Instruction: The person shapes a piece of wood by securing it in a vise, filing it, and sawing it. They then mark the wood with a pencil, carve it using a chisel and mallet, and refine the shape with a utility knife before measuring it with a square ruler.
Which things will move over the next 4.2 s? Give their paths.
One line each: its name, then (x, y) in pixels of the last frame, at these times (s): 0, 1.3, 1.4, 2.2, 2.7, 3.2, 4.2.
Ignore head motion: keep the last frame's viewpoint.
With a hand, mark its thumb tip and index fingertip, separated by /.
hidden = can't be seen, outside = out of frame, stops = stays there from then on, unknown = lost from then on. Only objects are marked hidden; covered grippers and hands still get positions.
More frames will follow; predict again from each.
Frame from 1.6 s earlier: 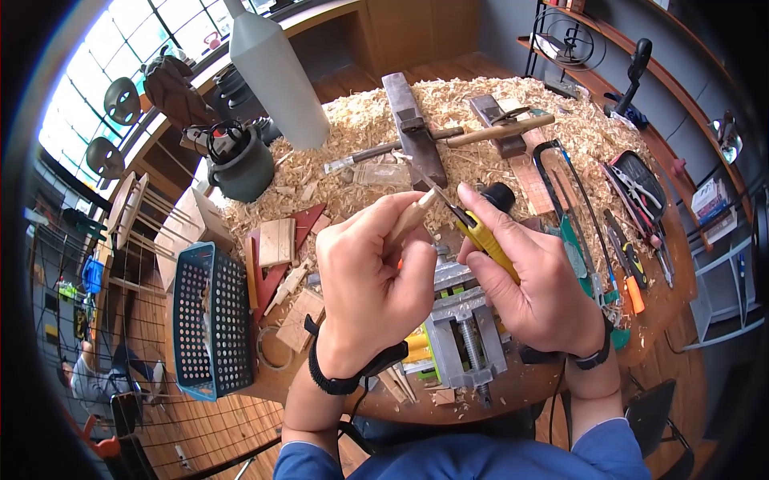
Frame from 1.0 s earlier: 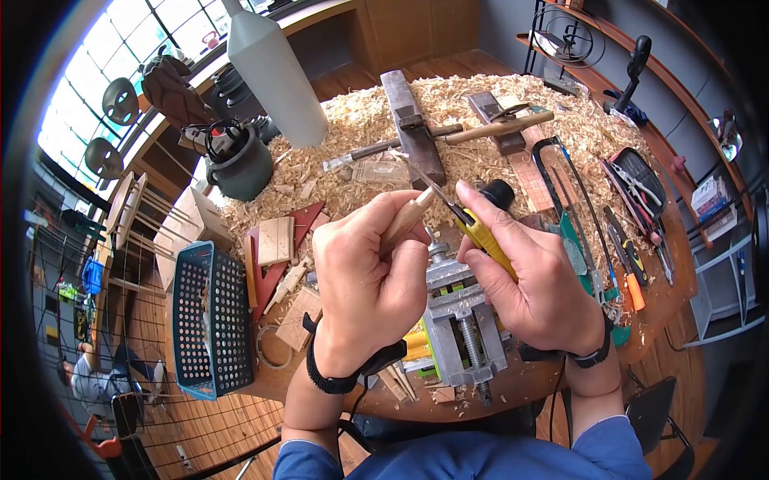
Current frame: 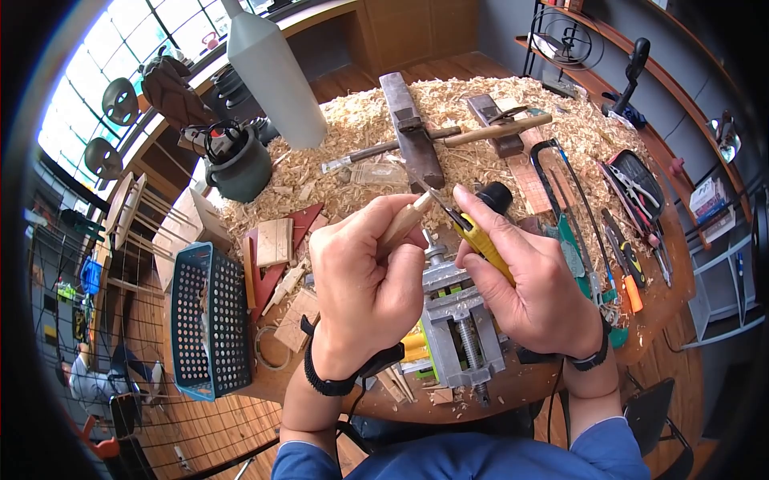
small carved wooden piece: (404, 222) (404, 222) (404, 223) (402, 216) (489, 267) hidden hidden
yellow utility knife: (477, 238) (476, 239) (477, 240) (484, 239) (548, 223) (554, 214) (561, 241)
left hand: (401, 241)/(419, 207) (401, 242)/(418, 208) (401, 243)/(419, 208) (419, 214)/(421, 215) (485, 279)/(463, 284) (481, 262)/(464, 250) (491, 265)/(469, 259)
right hand: (470, 261)/(460, 183) (467, 262)/(459, 186) (467, 262)/(459, 186) (481, 257)/(471, 178) (507, 235)/(517, 253) (511, 222)/(514, 229) (506, 250)/(514, 240)

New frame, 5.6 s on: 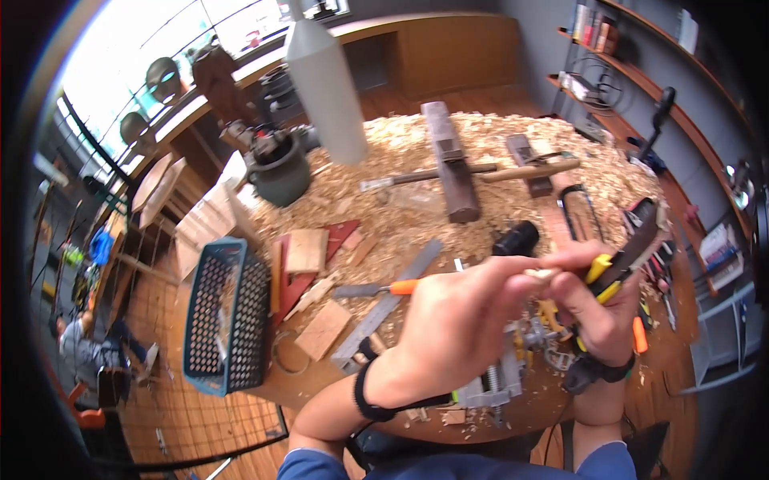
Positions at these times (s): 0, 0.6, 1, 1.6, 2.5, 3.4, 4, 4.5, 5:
small carved wooden piece: (540, 276) (519, 284) (521, 275) (490, 266) (482, 270) (485, 279) (480, 275) (478, 274) (486, 275)
yellow utility knife: (609, 275) (599, 270) (595, 261) (551, 267) (549, 276) (549, 287) stops
left hand: (525, 283)/(531, 262) (513, 266)/(531, 259) (507, 265)/(519, 246) (521, 272)/(520, 245) (513, 272)/(503, 254) (516, 284)/(508, 268) (511, 281)/(490, 277) (509, 279)/(476, 286) (515, 282)/(497, 278)
right hand: (551, 279)/(548, 265) (541, 280)/(537, 258) (550, 257)/(544, 248) (523, 280)/(531, 224) (512, 303)/(533, 228) (511, 320)/(530, 235) (508, 311)/(531, 232) (505, 307)/(530, 233) (506, 314)/(531, 234)

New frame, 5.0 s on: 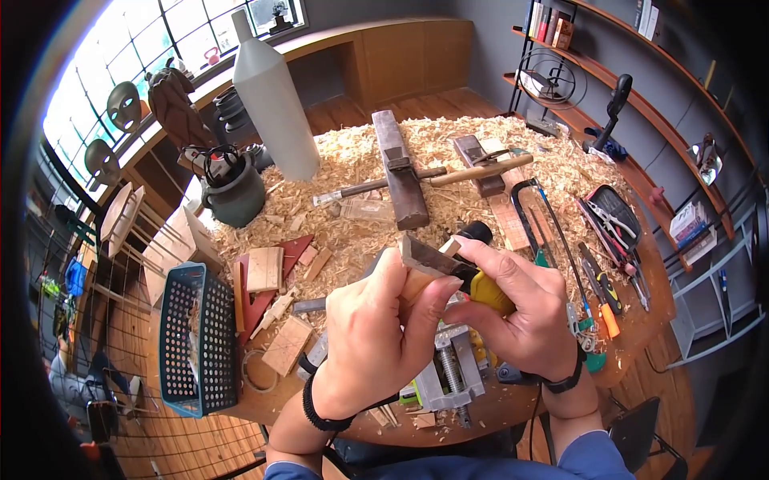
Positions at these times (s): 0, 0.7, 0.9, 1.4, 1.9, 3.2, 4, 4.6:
small carved wooden piece: (418, 281) (425, 271) (423, 274) (422, 279) (420, 278) (415, 271) (370, 234) (375, 233)
yellow utility knife: (482, 286) (481, 287) (481, 288) (482, 292) (479, 302) (488, 274) stops
left hand: (449, 286)/(430, 283) (446, 286)/(437, 260) (449, 285)/(435, 253) (450, 290)/(429, 267) (462, 300)/(426, 272) (443, 280)/(417, 269) (370, 240)/(385, 208) (376, 245)/(384, 197)
right hand: (443, 318)/(459, 237) (441, 321)/(460, 242) (440, 323)/(460, 242) (438, 332)/(460, 247) (445, 347)/(453, 258) (455, 301)/(484, 212) (453, 292)/(464, 240) (450, 295)/(462, 243)

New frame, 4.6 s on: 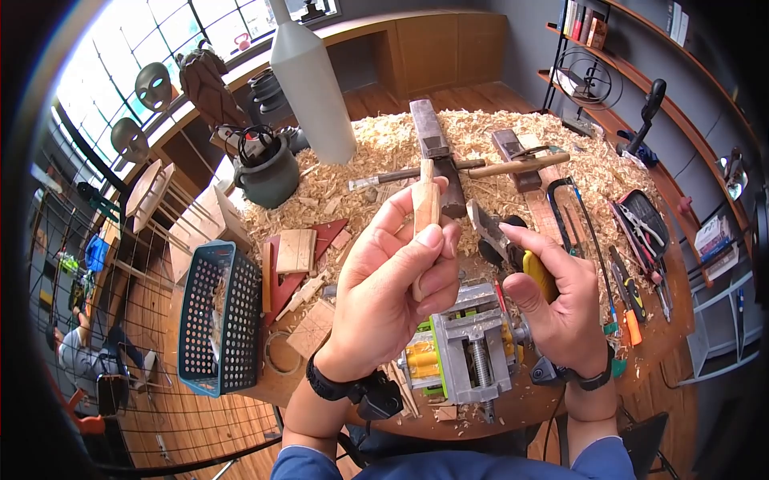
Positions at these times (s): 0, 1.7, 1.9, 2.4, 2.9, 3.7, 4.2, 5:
small carved wooden piece: (427, 217) (431, 218) (431, 218) (418, 199) (463, 247) (474, 282) stops
yellow utility knife: (531, 266) hidden hidden (584, 217) (605, 294) (538, 286) (529, 292) (521, 299)
left hand: (429, 229)/(435, 181) (436, 236)/(443, 182) (437, 237)/(444, 182) (417, 227)/(422, 161) (483, 257)/(484, 218) (519, 293)/(497, 287) (512, 289)/(496, 249) (500, 286)/(485, 277)

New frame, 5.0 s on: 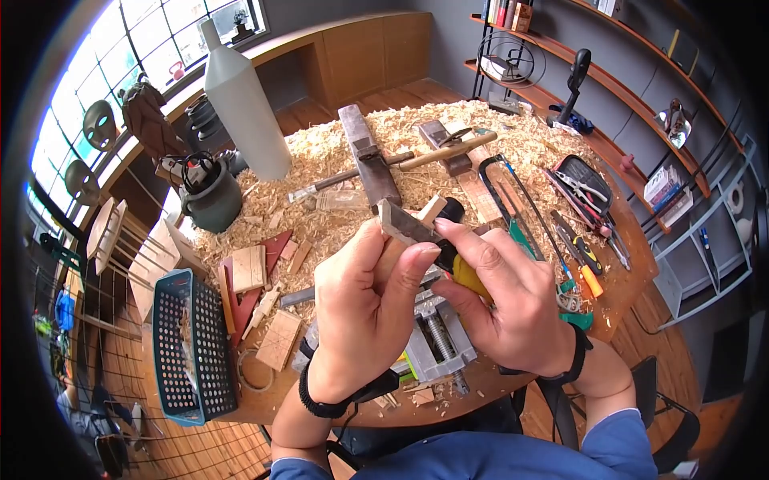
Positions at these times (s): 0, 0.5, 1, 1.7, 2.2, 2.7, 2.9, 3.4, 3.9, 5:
small carved wooden piece: (399, 246) (398, 244) (395, 246) (395, 237) (341, 248) (340, 201) hidden hidden hidden (305, 283)
yellow utility knife: (461, 266) (458, 269) (461, 279) (496, 246) (536, 227) (498, 284) (485, 279) (513, 279) (502, 300) (502, 300)
left hand: (427, 249)/(412, 244) (425, 245)/(415, 213) (428, 254)/(417, 215) (428, 249)/(407, 217) (381, 220)/(369, 261) (349, 211)/(356, 188) (327, 204)/(331, 199) (276, 209)/(296, 215) (303, 226)/(310, 224) (319, 306)/(316, 264)
right hand: (440, 284)/(444, 220) (436, 289)/(445, 222) (434, 302)/(439, 231) (463, 258)/(476, 194) (517, 230)/(519, 195) (507, 292)/(494, 266) (493, 288)/(479, 261) (519, 306)/(513, 288) (623, 273)/(618, 268) (492, 284)/(491, 282)

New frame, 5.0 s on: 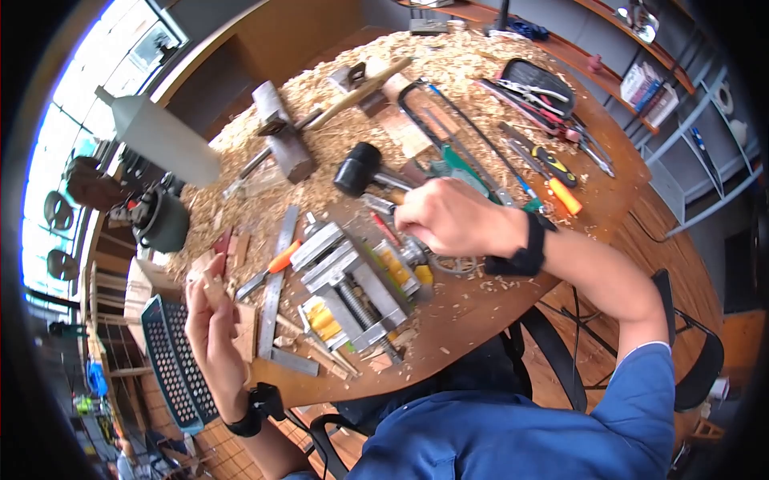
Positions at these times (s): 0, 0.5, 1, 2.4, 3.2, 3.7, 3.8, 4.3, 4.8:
small carved wooden piece: (209, 286) (250, 332) (262, 302) (304, 216) (293, 248) (292, 245) (280, 234) (295, 275) (314, 255)
red pencil: (386, 229) (375, 222) (363, 215) (338, 202) (329, 228) (326, 225) (328, 214) (391, 247) (418, 267)
left hand: (225, 302)/(217, 264) (254, 333)/(250, 307) (268, 306)/(267, 285) (282, 305)/(281, 295) (295, 274)/(280, 247) (298, 271)/(283, 247) (296, 270)/(275, 242) (290, 303)/(285, 271) (293, 270)/(294, 260)
right hand: (415, 229)/(414, 227) (387, 225)/(380, 222) (377, 222)/(368, 211) (310, 233)/(307, 222) (306, 262)/(297, 247) (301, 261)/(291, 247) (297, 261)/(284, 238) (354, 273)/(347, 250) (382, 288)/(386, 276)

